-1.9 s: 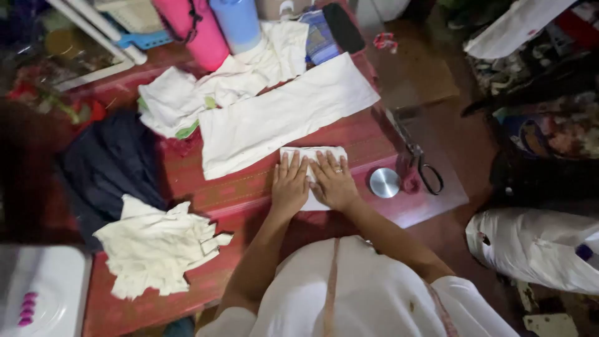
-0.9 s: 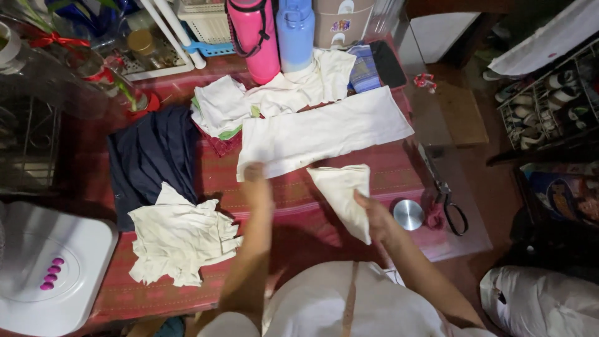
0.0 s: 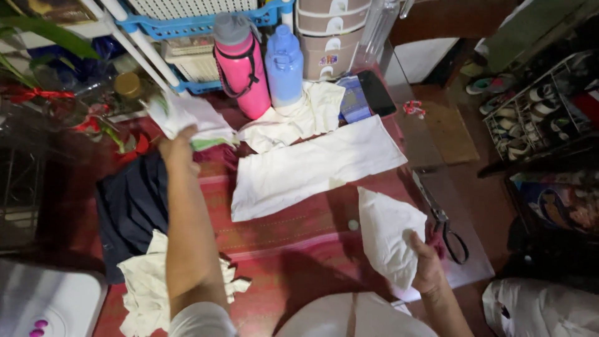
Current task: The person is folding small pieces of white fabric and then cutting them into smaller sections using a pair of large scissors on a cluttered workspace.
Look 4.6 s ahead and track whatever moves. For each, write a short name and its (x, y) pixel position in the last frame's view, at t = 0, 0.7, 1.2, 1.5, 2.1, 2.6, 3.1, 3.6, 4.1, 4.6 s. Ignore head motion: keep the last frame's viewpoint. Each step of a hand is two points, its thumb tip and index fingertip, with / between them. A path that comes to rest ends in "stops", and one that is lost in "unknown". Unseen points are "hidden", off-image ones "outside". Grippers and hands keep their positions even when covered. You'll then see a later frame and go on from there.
folded white fabric square: (389, 232) (434, 246) (407, 240) (405, 245) (405, 249) (405, 247) (407, 249) stops
stack of white, green and red fabric squares: (192, 122) (340, 211) (322, 216) (323, 216) (321, 218) (324, 217) (329, 218) (325, 213) stops
left hand: (196, 126)/(179, 121) (337, 222)/(316, 211) (328, 248)/(330, 218) (328, 256)/(325, 221) (314, 218)/(315, 214) (306, 210)/(294, 205) (327, 221)/(334, 195) (308, 214)/(315, 188) (329, 242)/(334, 209) (322, 219)/(324, 208)
right hand: (411, 235)/(390, 232) (460, 249)/(428, 240) (425, 238)/(401, 239) (425, 247)/(403, 248) (424, 248)/(403, 248) (427, 247)/(405, 247) (428, 247)/(407, 246) (431, 248)/(409, 244) (433, 247)/(411, 242) (441, 249)/(412, 240)

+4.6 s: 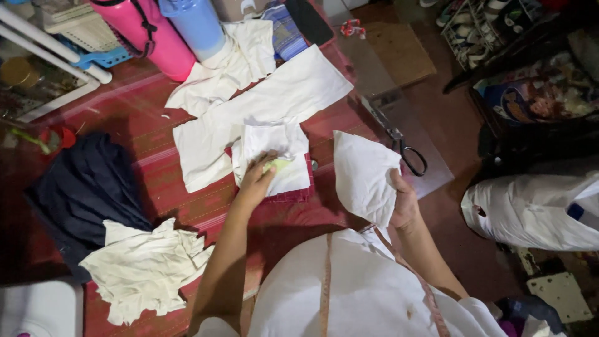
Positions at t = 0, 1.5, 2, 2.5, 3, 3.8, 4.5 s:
folded white fabric square: (365, 174) (351, 147) (325, 134) (283, 156) hidden hidden hidden
stack of white, green and red fabric squares: (273, 159) (271, 159) (218, 122) (255, 142) (271, 164) (276, 173) (233, 167)
left hand: (274, 168)/(276, 157) (289, 187)/(284, 162) (199, 117)/(201, 113) (262, 168)/(255, 149) (297, 189)/(280, 171) (271, 196)/(237, 179) (205, 184)/(193, 165)
right hand: (391, 166)/(366, 165) (380, 128)/(345, 130) (335, 150)/(334, 149) (270, 202)/(268, 184) (312, 169)/(317, 163) (284, 179)/(293, 171) (281, 170)/(282, 165)

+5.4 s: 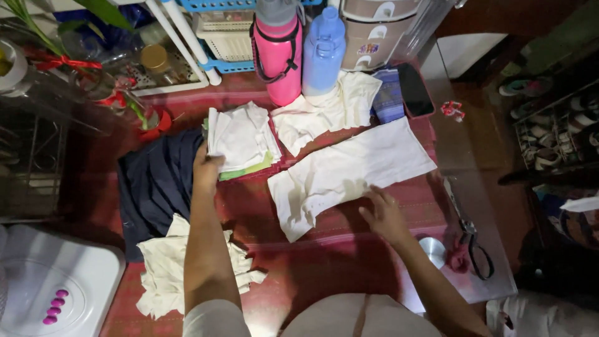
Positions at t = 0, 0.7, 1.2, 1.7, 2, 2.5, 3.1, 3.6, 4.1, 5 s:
long white fabric strip: (348, 173) (344, 209) (326, 224) (335, 233) (339, 233) (346, 232) (356, 234) (354, 234) (348, 233) (355, 233)
large scissors: (467, 228) (467, 228) (467, 228) (466, 230) (466, 230) (476, 255) (466, 273) (459, 271) (464, 260) (453, 240)
left hand: (225, 154)/(210, 134) (300, 227)/(288, 201) (275, 238)/(262, 209) (406, 253)/(408, 236) (412, 237)/(412, 231) (406, 209)/(407, 207) (422, 216)/(424, 214) (427, 229)/(428, 226) (422, 233)/(427, 221) (430, 229)/(427, 229)
right hand: (359, 208)/(364, 193) (357, 235)/(367, 210) (446, 249)/(461, 244) (455, 262)/(468, 253) (465, 261)/(474, 251) (469, 271)/(471, 270) (479, 289)/(466, 302) (473, 285)/(460, 299) (472, 264)/(473, 292) (467, 242)/(456, 263)

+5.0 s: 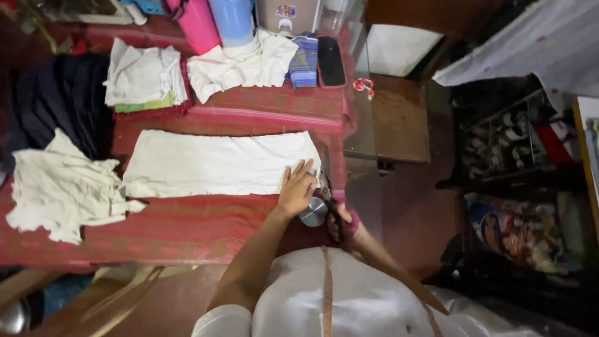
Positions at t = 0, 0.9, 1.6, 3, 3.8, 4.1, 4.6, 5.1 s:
long white fabric strip: (222, 165) (227, 164) (240, 161) (249, 162) (248, 167) (251, 161) (239, 161) (235, 162)
large scissors: (328, 195) (323, 178) (348, 189) (358, 207) (321, 218) (308, 198) (308, 204) (305, 210)
left hand: (316, 185)/(313, 185) (315, 187)/(312, 186) (286, 170)/(291, 159) (300, 175)/(297, 151) (341, 158)/(344, 152) (339, 150)/(343, 151) (266, 163)/(271, 151) (255, 168)/(259, 149)
right hand: (341, 199)/(332, 219) (326, 182)/(330, 200) (334, 213)/(340, 218) (346, 223)/(349, 230) (323, 237)/(321, 244) (304, 219)/(310, 222) (304, 213)/(306, 218) (301, 227)/(306, 229)

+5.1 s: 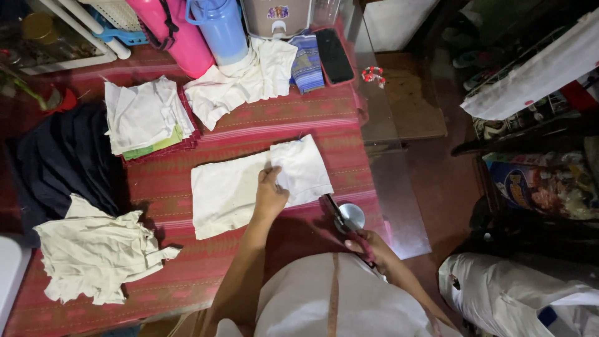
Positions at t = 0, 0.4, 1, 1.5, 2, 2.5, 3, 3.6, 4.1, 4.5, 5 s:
left hand: (282, 188)/(281, 168) (282, 186)/(285, 171) (272, 189)/(271, 159) (283, 183)/(279, 154) (282, 185)/(275, 158) (288, 177)/(273, 163) (284, 184)/(276, 167) (275, 189)/(271, 171) (285, 192)/(277, 172) (321, 178)/(313, 158) (330, 184)/(324, 163)
right hand: (342, 241)/(347, 241) (352, 240)/(357, 245) (350, 239)/(357, 246) (356, 233)/(362, 240) (353, 239)/(359, 244) (355, 238)/(360, 244) (350, 237)/(357, 242) (348, 238)/(355, 243) (355, 234)/(360, 244) (359, 232)/(364, 247) (370, 247)/(366, 257)

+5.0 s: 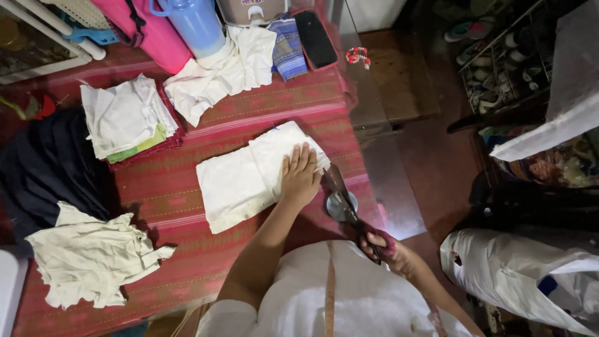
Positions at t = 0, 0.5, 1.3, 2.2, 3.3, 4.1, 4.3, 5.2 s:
large scissors: (347, 205) (346, 202) (347, 198) (345, 197) (339, 192) (336, 177) (335, 173) (330, 160)
left hand: (321, 171)/(314, 151) (321, 172)/(315, 151) (326, 173)/(323, 153) (326, 176)/(325, 157) (311, 161)/(307, 137) (315, 168)/(297, 144) (314, 168)/(296, 144) (308, 175)/(308, 147)
right hand: (365, 232)/(362, 242) (367, 216)/(358, 230) (374, 209)/(364, 231) (361, 210)/(362, 230) (366, 197)/(348, 219) (359, 180)/(344, 201) (354, 174)/(341, 196) (348, 159)/(334, 183)

